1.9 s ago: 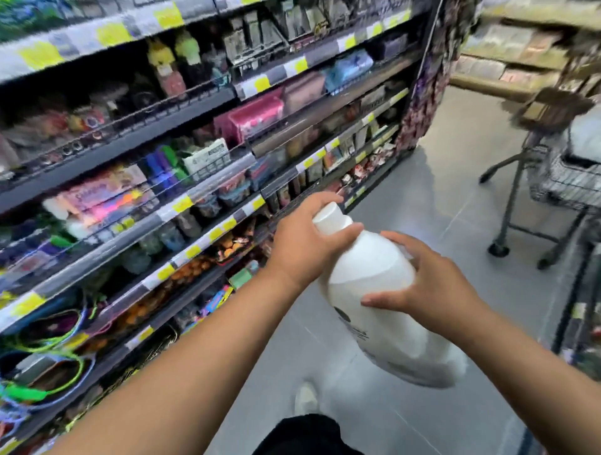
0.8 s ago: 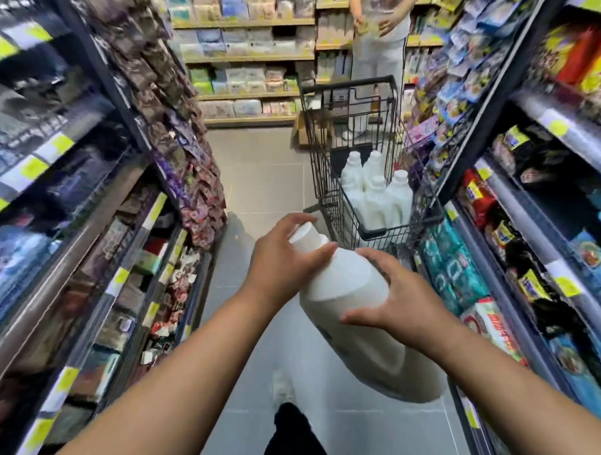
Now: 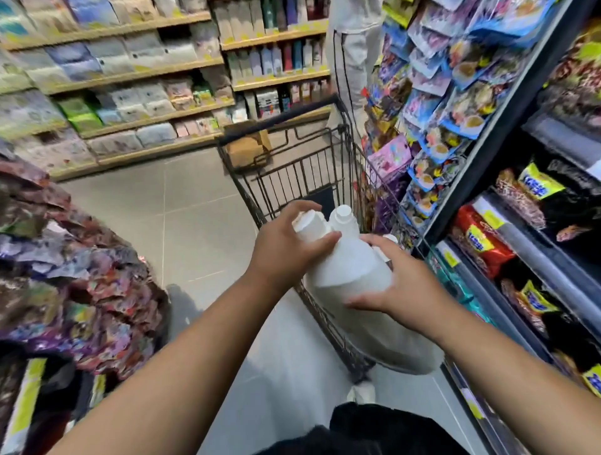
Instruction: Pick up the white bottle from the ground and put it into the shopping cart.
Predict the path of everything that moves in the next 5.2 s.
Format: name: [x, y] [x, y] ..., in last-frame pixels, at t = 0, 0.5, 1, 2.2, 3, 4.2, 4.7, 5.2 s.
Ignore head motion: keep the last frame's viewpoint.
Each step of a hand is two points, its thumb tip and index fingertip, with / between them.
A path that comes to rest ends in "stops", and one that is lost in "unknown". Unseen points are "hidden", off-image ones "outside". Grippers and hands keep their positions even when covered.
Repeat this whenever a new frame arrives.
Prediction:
white detergent bottle: [362, 296] [346, 176] [344, 172] [338, 203] [343, 213] hidden hidden hidden
left hand: [340, 233]/[323, 208] [335, 139]/[325, 126] [338, 150]/[330, 142] [327, 198]/[325, 189] [347, 209]/[350, 200] unknown
right hand: [345, 307]/[356, 239] [334, 181]/[349, 145] [334, 177]/[352, 152] [332, 216]/[352, 193] [348, 219]/[379, 210] unknown

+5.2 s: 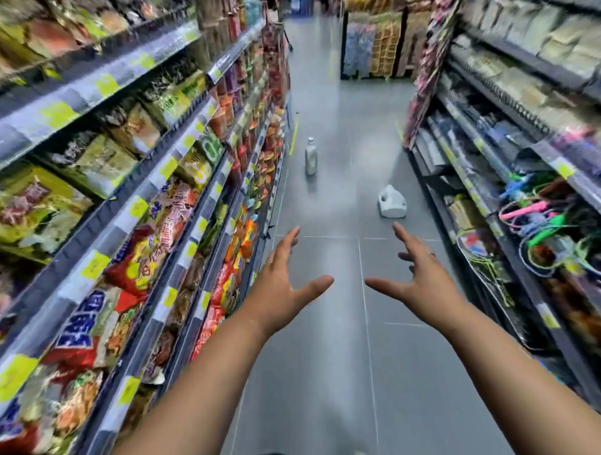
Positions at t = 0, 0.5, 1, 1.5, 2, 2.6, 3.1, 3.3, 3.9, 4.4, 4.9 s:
white detergent bottle: [311, 158] [311, 158] [311, 158] [311, 158] [311, 158] [311, 158] [311, 158] [311, 158] [315, 152] [324, 137] [341, 78]
left hand: [331, 277]/[298, 224] [333, 146]/[320, 128] [345, 94]/[335, 83] [326, 73]/[315, 65] [312, 73]/[305, 68] [314, 105]/[309, 101] [314, 138]/[313, 135] [315, 143]/[315, 141] [318, 138]/[316, 136] [326, 123]/[324, 122] [340, 60]/[342, 56]
right hand: [365, 282]/[393, 222] [356, 160]/[377, 131] [358, 110]/[374, 93] [337, 82]/[345, 69] [315, 80]/[326, 74] [312, 116]/[324, 113] [305, 148]/[318, 146] [304, 152]/[317, 152] [310, 148]/[321, 147] [321, 127]/[329, 125] [335, 68]/[345, 63]

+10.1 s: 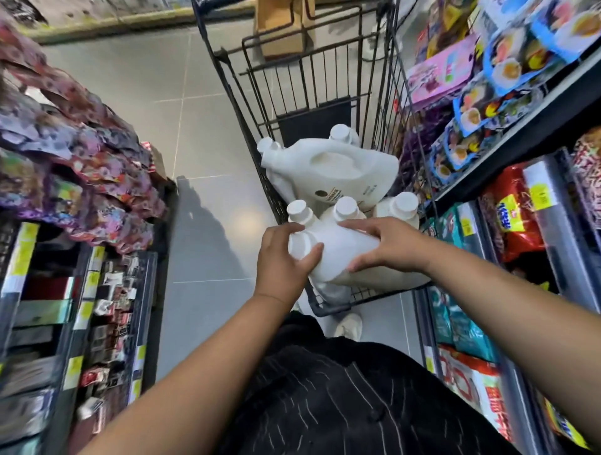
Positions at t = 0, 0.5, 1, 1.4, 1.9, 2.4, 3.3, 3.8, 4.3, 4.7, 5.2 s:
white detergent bottle: [362, 258] [360, 258] [351, 282] [351, 282] [351, 282] hidden hidden hidden hidden hidden hidden
left hand: [317, 248]/[303, 232] [319, 245]/[303, 231] [348, 232]/[341, 205] [372, 304]/[384, 255] outside unknown
right hand: [348, 269]/[338, 223] [352, 249]/[352, 212] [383, 246]/[412, 213] [410, 345]/[477, 329] outside unknown

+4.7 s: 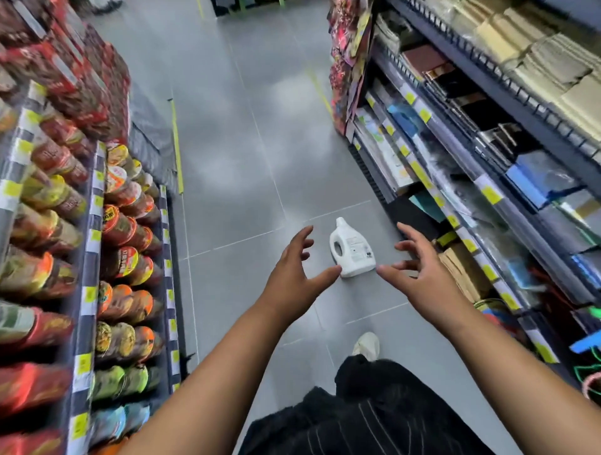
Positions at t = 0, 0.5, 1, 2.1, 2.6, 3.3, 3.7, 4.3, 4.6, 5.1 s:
white detergent bottle: [352, 250] [352, 250] [352, 250] [351, 235] [364, 140] outside outside hidden hidden hidden
left hand: [339, 266]/[313, 224] [340, 192]/[323, 177] [344, 210]/[335, 201] [349, 227]/[333, 215] [361, 135]/[338, 114] outside unknown
right hand: [377, 265]/[397, 223] [362, 184]/[373, 165] [359, 210]/[367, 199] [355, 235]/[364, 222] [368, 149]/[384, 127] outside unknown

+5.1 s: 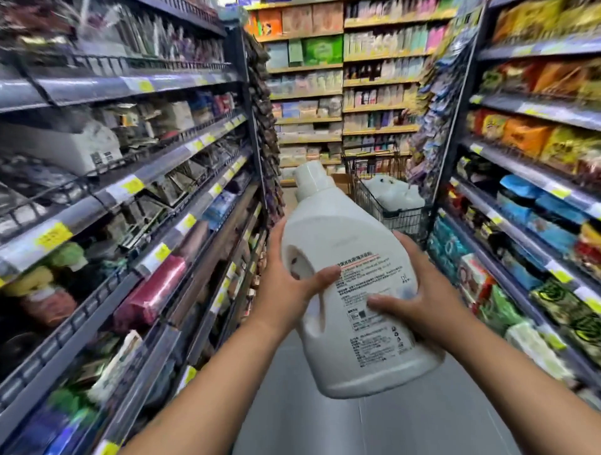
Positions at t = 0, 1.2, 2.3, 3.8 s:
white detergent bottle: [357, 286] [368, 158] [391, 151] [391, 176]
left hand: [342, 266]/[292, 213] [365, 148]/[351, 134] [392, 142]/[389, 140] [394, 172]/[403, 169]
right hand: [366, 299]/[386, 227] [371, 158]/[384, 143] [391, 149]/[405, 148] [390, 174]/[406, 181]

